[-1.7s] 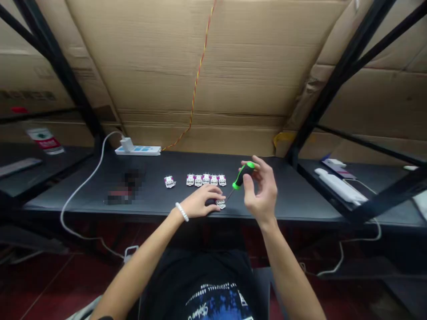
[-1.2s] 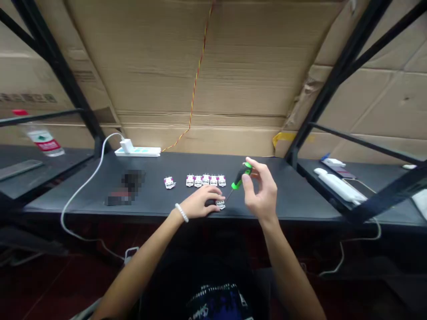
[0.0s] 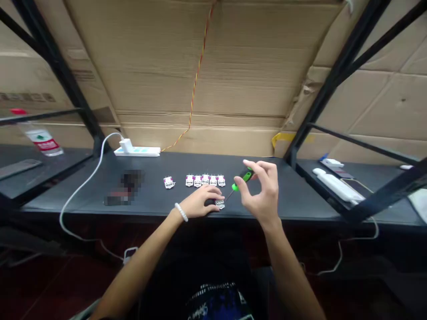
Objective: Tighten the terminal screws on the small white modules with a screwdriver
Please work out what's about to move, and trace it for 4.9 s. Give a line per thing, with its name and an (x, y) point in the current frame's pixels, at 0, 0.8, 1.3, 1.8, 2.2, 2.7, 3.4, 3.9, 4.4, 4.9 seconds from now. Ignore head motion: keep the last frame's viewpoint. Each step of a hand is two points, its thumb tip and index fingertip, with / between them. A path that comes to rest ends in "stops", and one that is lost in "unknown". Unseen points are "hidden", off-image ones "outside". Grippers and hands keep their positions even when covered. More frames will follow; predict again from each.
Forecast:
green and black screwdriver: (240, 182) (240, 183) (241, 179) (240, 181) (240, 180) (240, 178) (239, 181) (239, 181) (245, 178) (250, 177)
small white and magenta module: (220, 204) (220, 204) (220, 205) (220, 204) (219, 204) (219, 204) (219, 205) (219, 205) (217, 201) (214, 198)
left hand: (221, 209)/(225, 201) (221, 209)/(225, 201) (221, 209)/(226, 201) (221, 210)/(225, 201) (220, 209)/(225, 201) (220, 209)/(226, 201) (220, 210)/(224, 205) (221, 209)/(224, 205) (220, 205)/(220, 207) (220, 202)/(217, 203)
right hand: (241, 176)/(243, 160) (244, 176)/(246, 160) (246, 176)/(249, 154) (240, 177)/(245, 158) (242, 176)/(246, 158) (244, 175)/(249, 155) (242, 178)/(246, 157) (241, 178)/(245, 159) (252, 176)/(257, 155) (257, 175)/(263, 154)

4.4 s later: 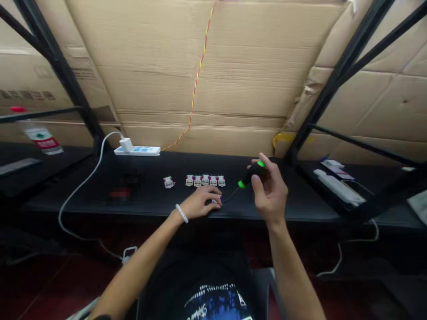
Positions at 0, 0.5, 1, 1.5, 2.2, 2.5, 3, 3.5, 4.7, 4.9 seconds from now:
green and black screwdriver: (246, 179) (251, 177) (252, 177) (256, 175) (241, 180) (228, 183) (227, 186) (226, 186) (212, 180) (210, 181)
small white and magenta module: (217, 202) (214, 198) hidden hidden (207, 204) stops
left hand: (220, 206)/(220, 208) (220, 203)/(217, 204) (219, 200)/(216, 203) (228, 198)/(221, 201) (208, 211)/(214, 199) stops
right hand: (253, 177)/(259, 155) (258, 175)/(264, 154) (259, 175)/(264, 154) (261, 175)/(265, 155) (242, 176)/(249, 161) (228, 182)/(236, 166) (227, 183)/(234, 167) (227, 184)/(234, 167) (216, 176)/(208, 159) (209, 175)/(207, 160)

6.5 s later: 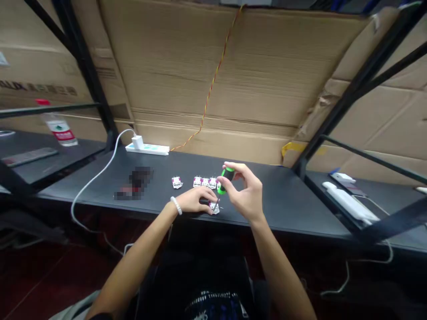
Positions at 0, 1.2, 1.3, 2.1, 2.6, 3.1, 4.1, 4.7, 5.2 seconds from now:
green and black screwdriver: (223, 185) (221, 183) (226, 185) (232, 186) stops
right hand: (222, 178)/(224, 164) (227, 179)/(221, 163) (224, 180)/(223, 166) (236, 180)/(231, 167) (232, 181)/(229, 165) (236, 181)/(228, 167) (230, 180)/(229, 167) stops

